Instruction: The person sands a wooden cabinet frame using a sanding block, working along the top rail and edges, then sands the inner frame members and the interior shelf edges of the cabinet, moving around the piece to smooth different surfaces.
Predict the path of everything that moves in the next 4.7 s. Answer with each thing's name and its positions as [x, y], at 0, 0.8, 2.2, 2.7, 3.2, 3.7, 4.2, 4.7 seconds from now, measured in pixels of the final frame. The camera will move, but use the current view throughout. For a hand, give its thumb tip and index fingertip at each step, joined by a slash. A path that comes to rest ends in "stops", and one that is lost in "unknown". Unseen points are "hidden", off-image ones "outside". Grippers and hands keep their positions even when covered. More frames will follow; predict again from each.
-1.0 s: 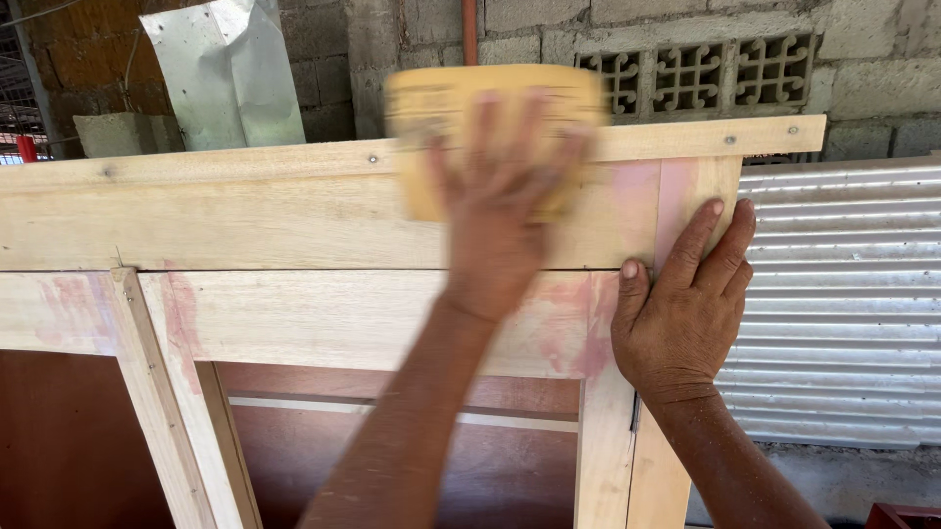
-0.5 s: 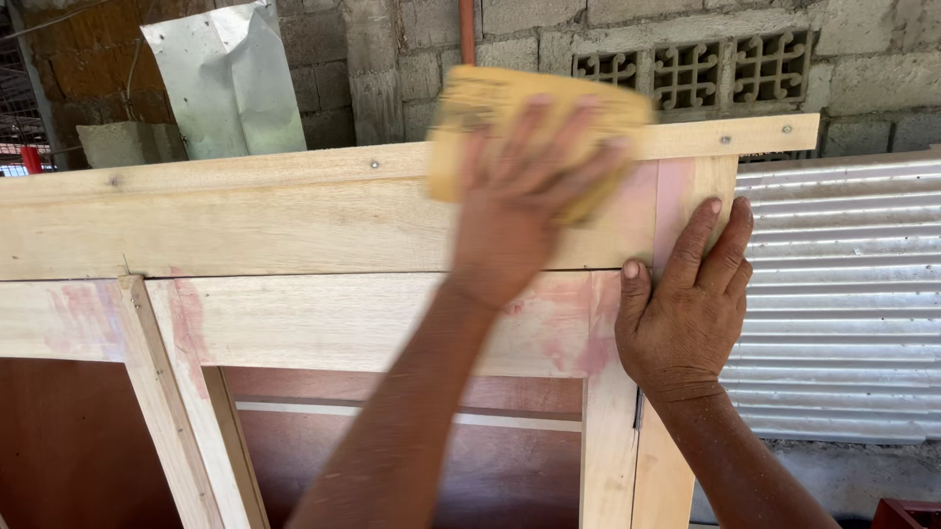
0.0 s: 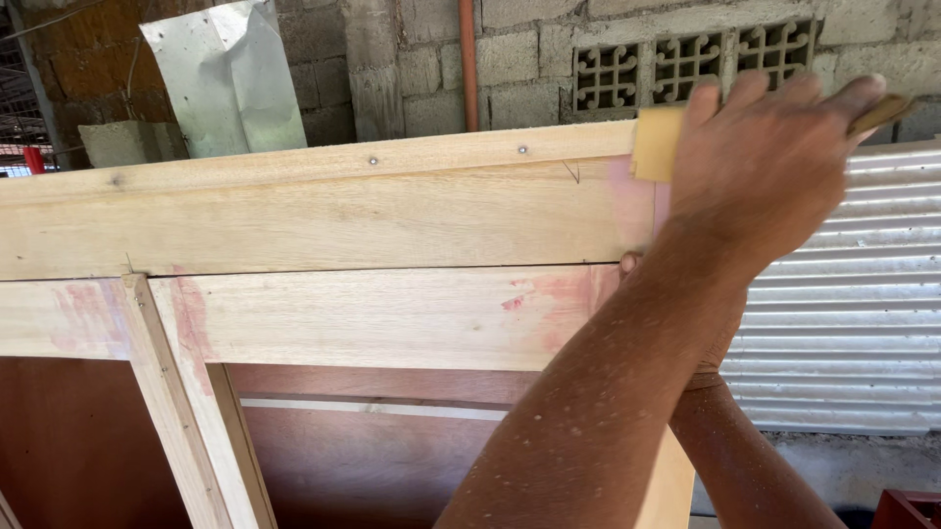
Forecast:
yellow folded sandpaper: [757, 137] [662, 142] [748, 105] [733, 137] [723, 140] [437, 153] [753, 133] [594, 152]
left hand: [790, 140]/[845, 88] [704, 151]/[748, 98] [807, 190]/[835, 146] [823, 190]/[815, 173] [783, 220]/[788, 194] [499, 190]/[550, 153] [756, 147]/[881, 110] [642, 168]/[696, 107]
right hand: [623, 263]/[687, 211] [630, 252]/[720, 194] [621, 265]/[653, 247] [610, 268]/[646, 259] [617, 261]/[650, 264] [628, 252]/[725, 201] [613, 265]/[687, 203] [625, 254]/[712, 202]

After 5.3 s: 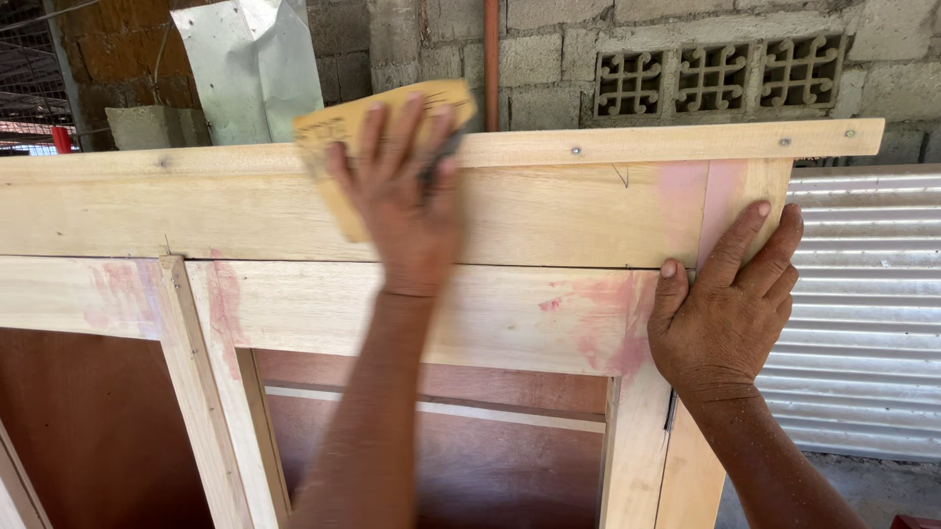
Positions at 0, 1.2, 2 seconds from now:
yellow folded sandpaper: [382, 154] [673, 143] [717, 163]
left hand: [466, 147]/[471, 106] [706, 181]/[781, 126] [761, 168]/[848, 107]
right hand: [675, 258]/[769, 206] [664, 265]/[746, 210] [667, 269]/[743, 219]

